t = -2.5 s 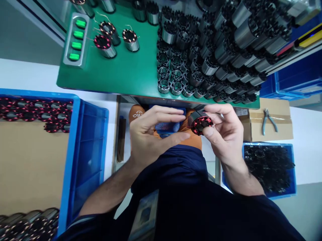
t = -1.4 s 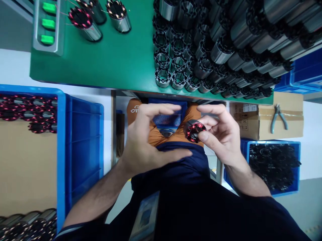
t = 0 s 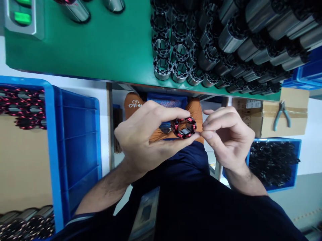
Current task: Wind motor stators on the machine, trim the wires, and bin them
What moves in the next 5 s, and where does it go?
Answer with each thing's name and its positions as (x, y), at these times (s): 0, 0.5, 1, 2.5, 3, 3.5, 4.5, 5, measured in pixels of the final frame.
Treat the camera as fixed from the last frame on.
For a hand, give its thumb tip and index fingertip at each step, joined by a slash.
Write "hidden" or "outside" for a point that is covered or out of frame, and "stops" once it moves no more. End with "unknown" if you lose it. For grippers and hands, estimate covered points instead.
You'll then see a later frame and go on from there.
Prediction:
stator with red windings: (184, 128) (185, 132) (182, 139) (188, 138) (190, 137) (171, 119) (122, 71) (136, 48)
left hand: (201, 130)/(197, 118) (203, 135)/(195, 122) (193, 135)/(195, 130) (191, 141)/(196, 133) (191, 143)/(197, 132) (194, 146)/(205, 142) (136, 80)/(133, 78) (95, 25)/outside
right hand: (196, 137)/(200, 131) (190, 133)/(194, 123) (191, 138)/(193, 134) (210, 154)/(225, 146) (198, 147)/(219, 149) (197, 150)/(206, 152) (202, 145)/(205, 146) (197, 152)/(195, 169)

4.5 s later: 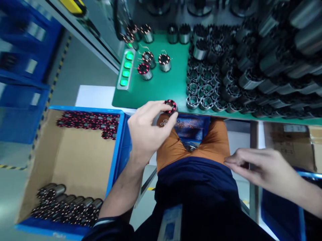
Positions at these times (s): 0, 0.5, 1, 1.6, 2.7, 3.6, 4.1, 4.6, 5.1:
stator with red windings: (169, 108) (177, 92) stops
stator with red windings: (144, 71) (144, 71) (203, 135) (220, 139) (235, 134) (217, 145) (209, 150) (203, 150) (206, 147)
left hand: (177, 112)/(175, 111) (154, 80)/(133, 58) (214, 154)/(201, 124) (204, 150)/(216, 157) (209, 139)/(207, 136) (207, 136)/(201, 139) (217, 160)/(219, 136) (218, 152)/(213, 145) (227, 151)/(220, 139)
right hand: (229, 167)/(232, 169) (224, 174)/(222, 193) (230, 167)/(221, 128) (227, 146)/(219, 131) (242, 142)/(234, 123) (221, 154)/(218, 129) (211, 165)/(210, 133) (238, 146)/(236, 140) (226, 151)/(230, 152)

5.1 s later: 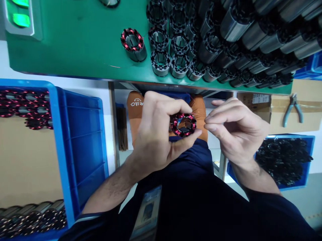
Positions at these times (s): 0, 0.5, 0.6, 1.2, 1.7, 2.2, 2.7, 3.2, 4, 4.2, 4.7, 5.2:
stator with red windings: (183, 125) (188, 128) (189, 129) (189, 125) (192, 138) (189, 136) (195, 136) (196, 136) (189, 138) (175, 129) (100, 35) (105, 37)
left hand: (202, 126)/(194, 110) (200, 122)/(199, 115) (199, 121)/(199, 116) (184, 114)/(192, 126) (200, 146)/(203, 134) (193, 143)/(201, 133) (197, 145)/(207, 147) (193, 138)/(199, 147) (191, 141)/(196, 135) (178, 134)/(177, 129) (100, 21)/(85, 6) outside
right hand: (201, 125)/(206, 126) (193, 125)/(195, 119) (194, 126)/(198, 119) (198, 139)/(199, 136) (216, 153)/(214, 132) (203, 153)/(215, 151) (199, 150)/(208, 151) (205, 150)/(208, 150) (204, 141)/(222, 145) (218, 131)/(230, 136) (197, 150)/(197, 152) (193, 151)/(194, 153)

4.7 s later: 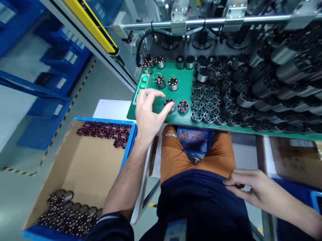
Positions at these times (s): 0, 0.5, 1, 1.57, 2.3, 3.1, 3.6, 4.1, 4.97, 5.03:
stator with copper windings: (173, 84) (177, 79) (239, 156) (235, 149) (220, 157) (221, 161) (213, 157) (212, 157) (213, 165) (211, 164)
left hand: (171, 101)/(167, 97) (186, 90)/(181, 85) (234, 166)/(238, 151) (215, 156)/(212, 149) (216, 151)/(212, 154) (226, 169)/(224, 140) (224, 157)/(218, 149) (229, 161)/(222, 151) (223, 164)/(221, 160) (224, 164)/(220, 163)
right hand: (226, 186)/(225, 189) (221, 184)/(222, 187) (241, 156)/(229, 140) (234, 156)/(235, 137) (220, 167)/(219, 145) (219, 172)/(220, 148) (220, 167)/(227, 155) (223, 160)/(225, 157) (218, 168)/(220, 164) (221, 171)/(220, 169)

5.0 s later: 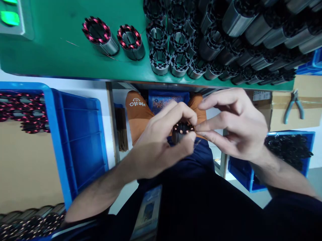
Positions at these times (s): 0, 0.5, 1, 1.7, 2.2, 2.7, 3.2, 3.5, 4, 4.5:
stator with copper windings: (183, 132) (193, 131) (205, 140) (204, 144) (204, 135) (194, 129) (141, 105) (72, 38) (72, 34) (72, 34)
stator with copper windings: outside outside outside outside outside outside outside outside outside (196, 117)
left hand: (200, 129)/(195, 128) (200, 140)/(209, 129) (205, 143)/(221, 145) (201, 142)/(215, 137) (202, 143)/(220, 149) (195, 137)/(206, 139) (146, 109)/(143, 107) (74, 41)/(73, 44) outside (198, 129)/(208, 101)
right hand: (195, 139)/(195, 136) (207, 135)/(213, 125) (210, 153)/(208, 151) (207, 150)/(221, 149) (214, 146)/(212, 149) (218, 139)/(211, 143) (222, 129)/(232, 128) (203, 142)/(204, 143) (189, 158)/(191, 161) (197, 122)/(186, 91)

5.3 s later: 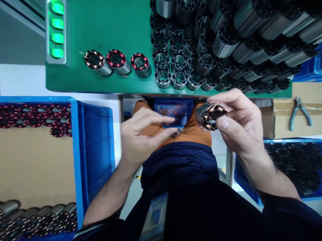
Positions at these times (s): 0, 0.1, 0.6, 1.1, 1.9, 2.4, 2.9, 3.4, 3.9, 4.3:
stator with copper windings: (211, 116) (202, 120) (194, 128) (191, 128) (183, 129) (177, 130) (179, 136) (176, 142) (189, 143) (187, 142)
left hand: (180, 127)/(176, 124) (188, 129)/(180, 120) (187, 131)/(186, 122) (187, 145)/(171, 117) unknown
right hand: (210, 121)/(208, 102) (200, 124)/(199, 105) (190, 138)/(190, 117) (188, 137)/(191, 108) (205, 124)/(203, 118) (190, 137)/(191, 132) (183, 135)/(183, 127) (188, 146)/(185, 143) (192, 141)/(196, 143) (207, 141)/(205, 141)

